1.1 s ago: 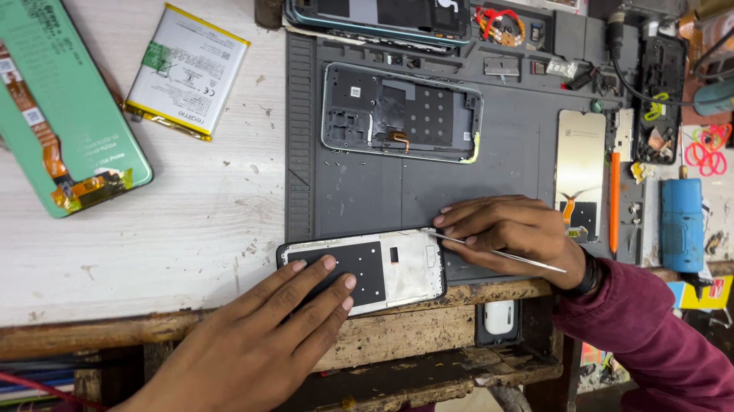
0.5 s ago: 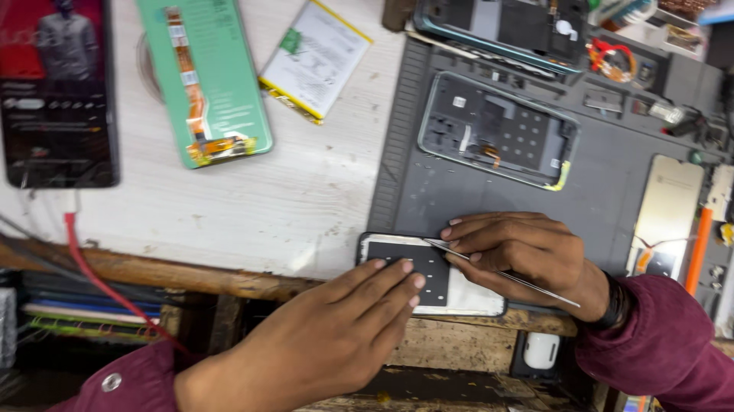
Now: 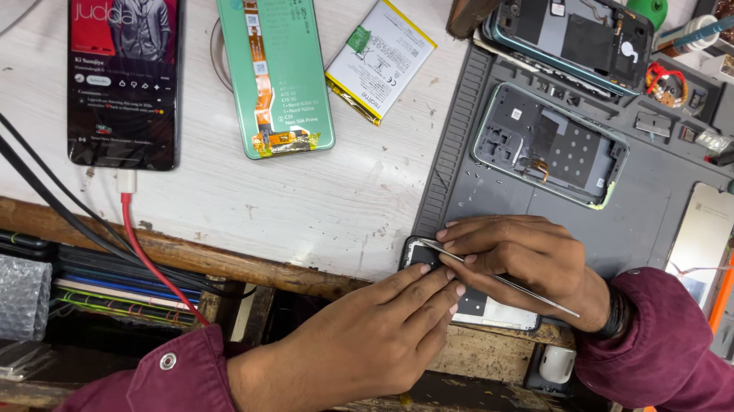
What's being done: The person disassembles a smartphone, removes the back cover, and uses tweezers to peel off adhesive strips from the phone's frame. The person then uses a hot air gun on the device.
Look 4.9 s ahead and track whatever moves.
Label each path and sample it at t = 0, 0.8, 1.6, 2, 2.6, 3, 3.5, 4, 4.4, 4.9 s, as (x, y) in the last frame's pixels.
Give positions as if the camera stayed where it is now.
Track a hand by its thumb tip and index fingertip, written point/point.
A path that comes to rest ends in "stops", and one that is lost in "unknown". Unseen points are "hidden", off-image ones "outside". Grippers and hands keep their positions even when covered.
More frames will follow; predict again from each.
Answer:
white phone frame with black panel: (473, 292) (497, 281) (491, 281) (491, 278) (488, 280) (485, 276) (486, 284) (479, 288) stops
metal tweezers: (505, 282) (542, 281) (589, 387) (577, 385) (582, 351) (585, 331) (588, 306) (611, 305) stops
left hand: (424, 346)/(437, 308) (446, 293)/(434, 270) (463, 331)/(489, 273) (459, 330)/(485, 276) (456, 327)/(482, 272) (455, 324)/(479, 270) (454, 332)/(477, 277) (450, 348)/(460, 284) outside/(510, 381) outside/(461, 400)
right hand: (452, 268)/(475, 268) (520, 295)/(551, 280) (574, 343)/(599, 347) (575, 329)/(591, 339) (576, 326)/(575, 303) (577, 342)/(589, 335) (653, 329)/(690, 314) outside outside outside

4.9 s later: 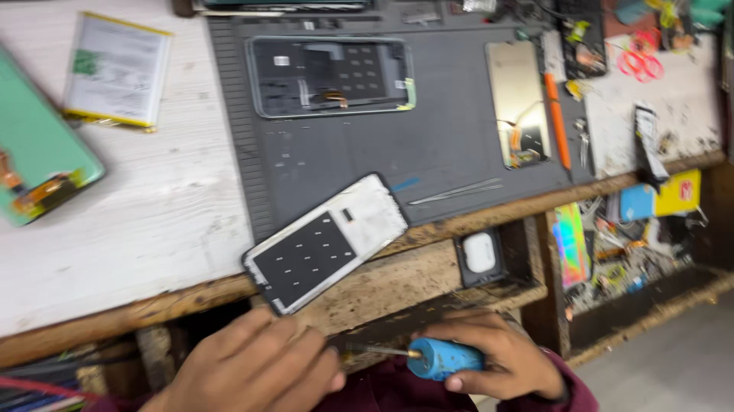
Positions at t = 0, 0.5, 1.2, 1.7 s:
blue handheld rotary tool: (447, 359) (387, 352) (369, 360) (371, 369)
small thin metal blade: (584, 153) (584, 153) (501, 206) (424, 254)
left hand: (341, 375)/(330, 348) (406, 374)/(393, 305) (393, 364)/(385, 307) (395, 374)/(390, 313)
right hand: (445, 386)/(419, 333) (571, 210)/(559, 204) (601, 163)/(607, 155) (452, 250)/(451, 230)

